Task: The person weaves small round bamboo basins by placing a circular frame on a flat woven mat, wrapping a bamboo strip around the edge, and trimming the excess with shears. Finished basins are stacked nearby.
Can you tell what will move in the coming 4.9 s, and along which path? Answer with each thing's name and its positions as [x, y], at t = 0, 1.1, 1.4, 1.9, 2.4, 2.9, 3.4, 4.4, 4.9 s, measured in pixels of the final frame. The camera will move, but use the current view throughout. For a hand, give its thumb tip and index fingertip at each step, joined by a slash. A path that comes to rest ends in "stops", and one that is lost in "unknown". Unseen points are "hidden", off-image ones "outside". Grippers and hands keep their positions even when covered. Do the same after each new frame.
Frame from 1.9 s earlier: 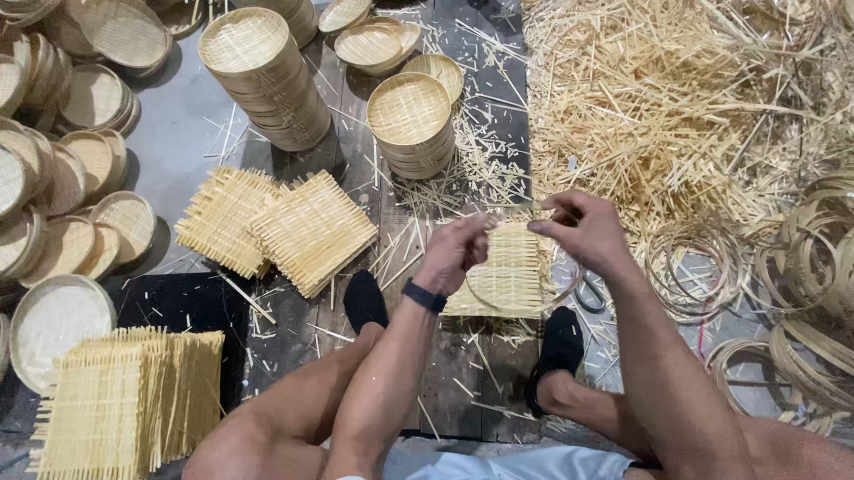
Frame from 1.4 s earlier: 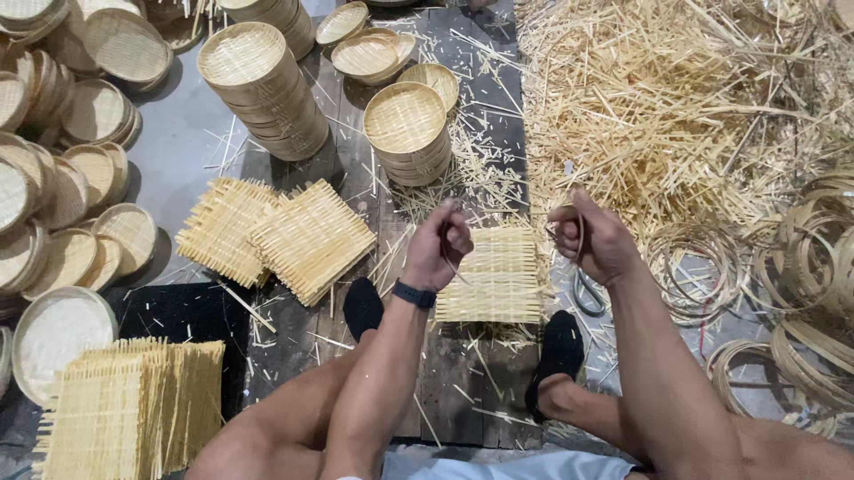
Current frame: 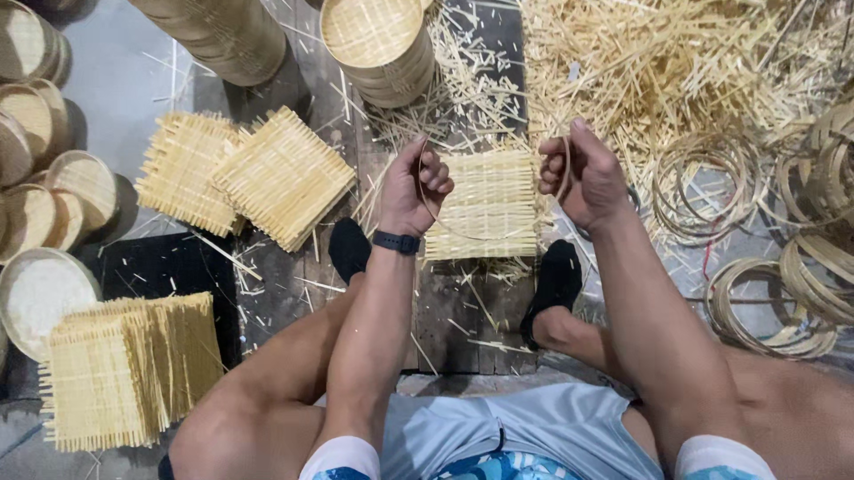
thin bamboo hoop: [494, 187] [467, 192] [467, 217] [471, 217] [474, 221] [472, 226] [486, 225] [477, 237] [470, 240]
woven bamboo mat (basin body): [483, 204] [483, 204] [483, 204] [483, 204] [483, 204] [483, 204] [466, 165] [468, 164] [472, 175]
left hand: [416, 135]/[421, 162] [411, 168]/[413, 179] [423, 215]/[419, 210] [428, 219]/[422, 217] [430, 224]/[423, 219] [429, 227]/[422, 223] [467, 191]/[467, 184] [466, 198]/[465, 196] [455, 204]/[452, 192]
right hand: [580, 120]/[549, 148] [523, 182]/[521, 182] [509, 207]/[514, 204] [513, 210]/[516, 207] [516, 211]/[520, 206] [511, 217]/[516, 212] [455, 280]/[455, 239] [485, 199]/[482, 191] [466, 188]/[466, 210]

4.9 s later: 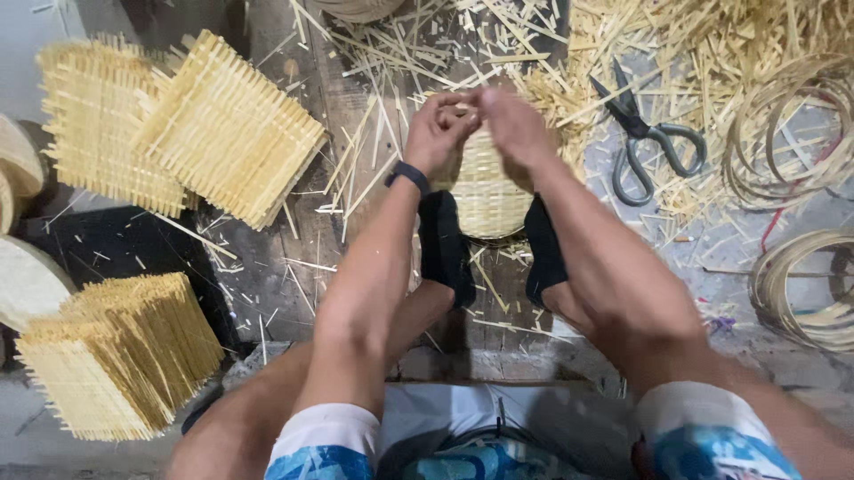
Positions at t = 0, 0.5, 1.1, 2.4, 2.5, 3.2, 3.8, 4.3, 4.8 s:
thin bamboo hoop: [491, 171] [481, 181] [510, 157] hidden hidden hidden hidden hidden hidden
woven bamboo mat (basin body): [491, 173] [480, 185] [510, 169] hidden hidden hidden hidden hidden hidden
round dark wooden mold: hidden hidden hidden [520, 171] [516, 175] [532, 165] [523, 179] [540, 175] [541, 176]
large metal shears: [643, 135] [643, 135] [643, 135] [643, 135] [658, 136] [661, 209] [624, 195] [617, 176] [620, 160]
left hand: [472, 119]/[469, 98] [436, 152]/[442, 159] [479, 151]/[456, 114] [499, 215]/[487, 153] [522, 231]/[507, 154] [546, 130]/[548, 86] [534, 135]/[539, 104] [568, 212]/[534, 144] [548, 222]/[549, 146]
right hand: [488, 99]/[488, 124] [446, 131]/[468, 129] [811, 186]/[839, 164] [587, 143]/[600, 122] [638, 165]/[670, 141] [643, 230]/[665, 223] [614, 223]/[644, 205] [626, 194]/[658, 187] [625, 180]/[652, 171]

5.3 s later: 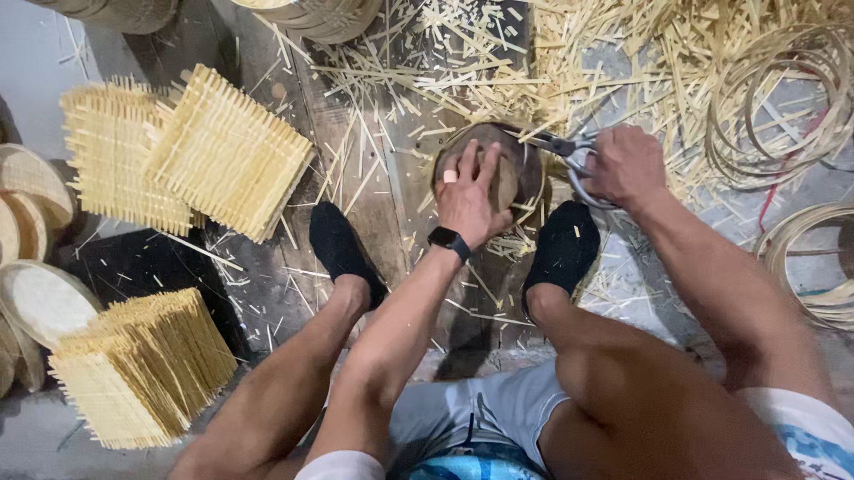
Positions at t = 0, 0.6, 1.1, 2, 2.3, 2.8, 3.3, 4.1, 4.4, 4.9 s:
round dark wooden mold: [488, 175] [485, 178] [474, 175] [468, 180] [467, 181] [467, 182] [463, 183] [468, 188] [467, 188] [480, 182]
large metal shears: [563, 148] [586, 136] [563, 140] [544, 145] [554, 147] [548, 160] [543, 148] [525, 143] [541, 146] [572, 120]
left hand: [504, 220]/[495, 145] [504, 216]/[497, 142] [504, 203]/[462, 140] [504, 205]/[460, 147] [502, 201]/[464, 145] [504, 197]/[460, 148] [501, 207]/[463, 143] [479, 232]/[501, 168] [469, 231]/[506, 176] [479, 198]/[520, 174]
right hand: [585, 169]/[612, 162] [587, 159]/[629, 145] [590, 150]/[608, 137] [572, 163]/[593, 142] [588, 157]/[602, 151] [575, 179]/[601, 171] [579, 162]/[603, 146] [559, 155]/[582, 128] [586, 150]/[600, 137] [589, 146]/[609, 123]

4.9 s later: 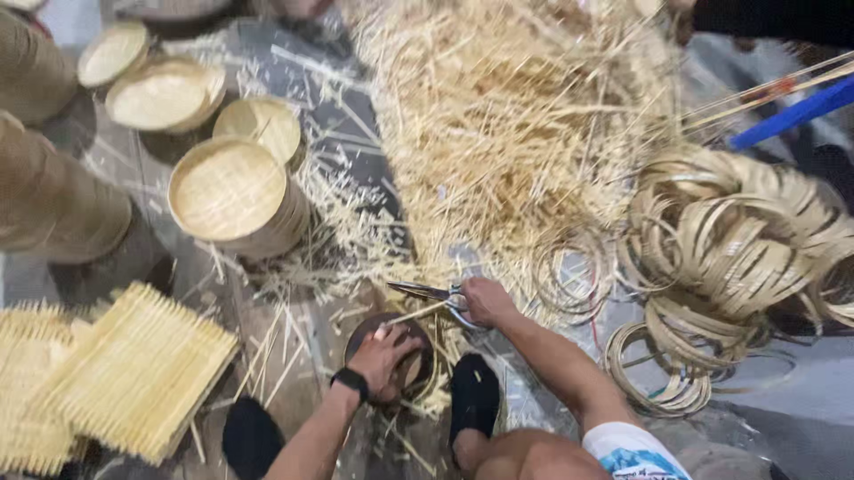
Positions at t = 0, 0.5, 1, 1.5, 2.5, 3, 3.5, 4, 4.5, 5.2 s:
woven bamboo mat (basin body): hidden hidden hidden hidden hidden hidden hidden hidden [404, 326] [365, 336]
round dark wooden mold: [390, 356] [391, 347] [404, 337] [403, 344] [409, 342] [405, 331] [400, 329] [401, 343] [417, 332] [442, 303]
large metal shears: [444, 295] [437, 302] [481, 265] [489, 270] stops
left hand: [392, 371]/[419, 342] [392, 390]/[420, 340] [426, 335]/[393, 301] [387, 304]/[384, 302] [373, 342]/[367, 344] [374, 355]/[383, 355] [395, 359]/[402, 357] [379, 372]/[375, 372] [394, 329]/[386, 316] [311, 342]/[325, 339]
right hand: [461, 312]/[468, 295] [455, 304]/[462, 291] [468, 297]/[482, 275] [432, 318]/[435, 317] [442, 323]/[442, 322] [443, 331]/[446, 334] [438, 339]/[436, 332] [427, 334]/[445, 312] [410, 345]/[429, 303] [467, 296]/[445, 296]

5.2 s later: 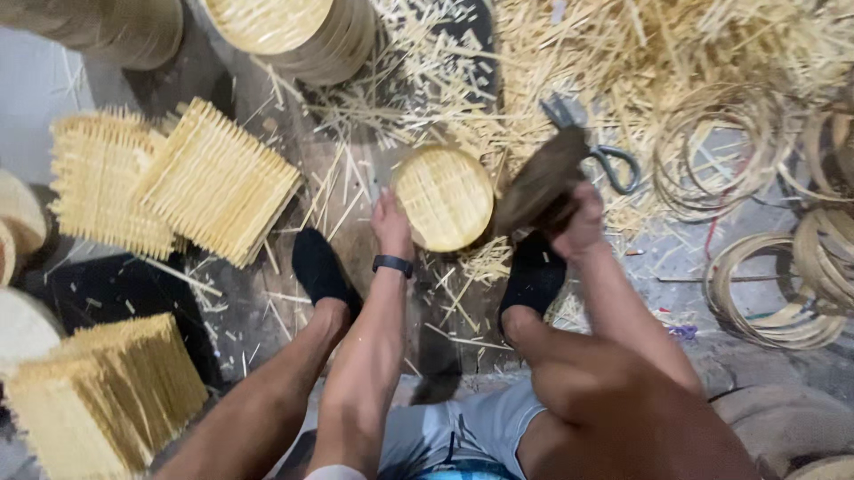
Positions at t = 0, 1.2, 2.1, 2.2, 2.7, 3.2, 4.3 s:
thin bamboo hoop: [443, 199] outside outside outside outside stops
woven bamboo mat (basin body): [443, 199] outside outside outside outside stops
round dark wooden mold: [540, 183] [578, 190] [577, 193] [578, 195] [450, 192] [443, 201] hidden
square woven bamboo mat: [216, 181] [216, 181] [216, 181] [216, 181] [216, 181] [121, 228] [428, 212]
left hand: [388, 193]/[403, 193] [275, 44]/[293, 30] [283, 60]/[299, 36] [281, 59]/[294, 29] [397, 191]/[404, 203] [242, 212]/[216, 189] [422, 255]/[423, 243]
right hand: [576, 181]/[546, 175] [558, 199]/[600, 154] [554, 204]/[600, 158] [558, 202]/[600, 158] [496, 194]/[488, 203] [486, 224]/[484, 231] [483, 207]/[494, 203]

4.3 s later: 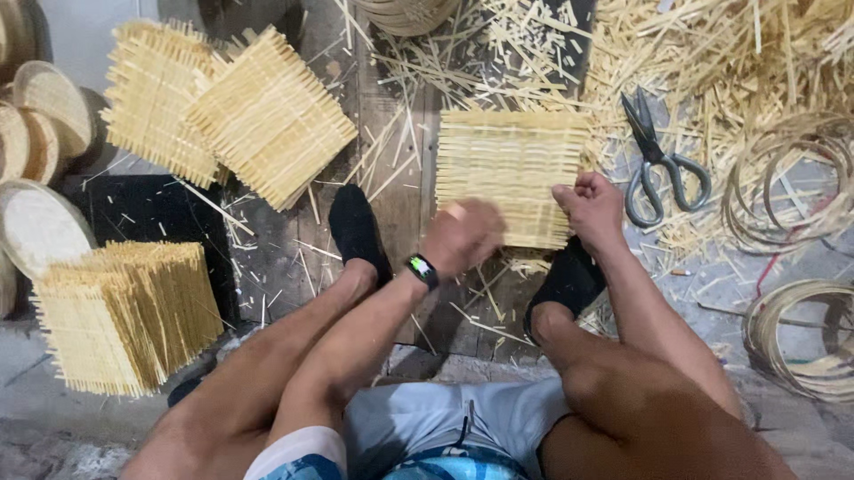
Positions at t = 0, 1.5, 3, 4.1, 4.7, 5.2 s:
square woven bamboo mat: [511, 179] [530, 168] stops
thin bamboo hoop: hidden [736, 125] [584, 239] [558, 231] [525, 156] [520, 170]
left hand: [487, 225]/[489, 212] [522, 133]/[523, 114] [460, 151]/[487, 178] [486, 136]/[486, 179] [442, 133]/[452, 125] [464, 165]/[459, 161]
right hand: [555, 188]/[567, 186] [740, 232]/[740, 224] [763, 151]/[695, 182] [679, 146]/[683, 201] [615, 155]/[626, 139] [579, 170]/[588, 160]

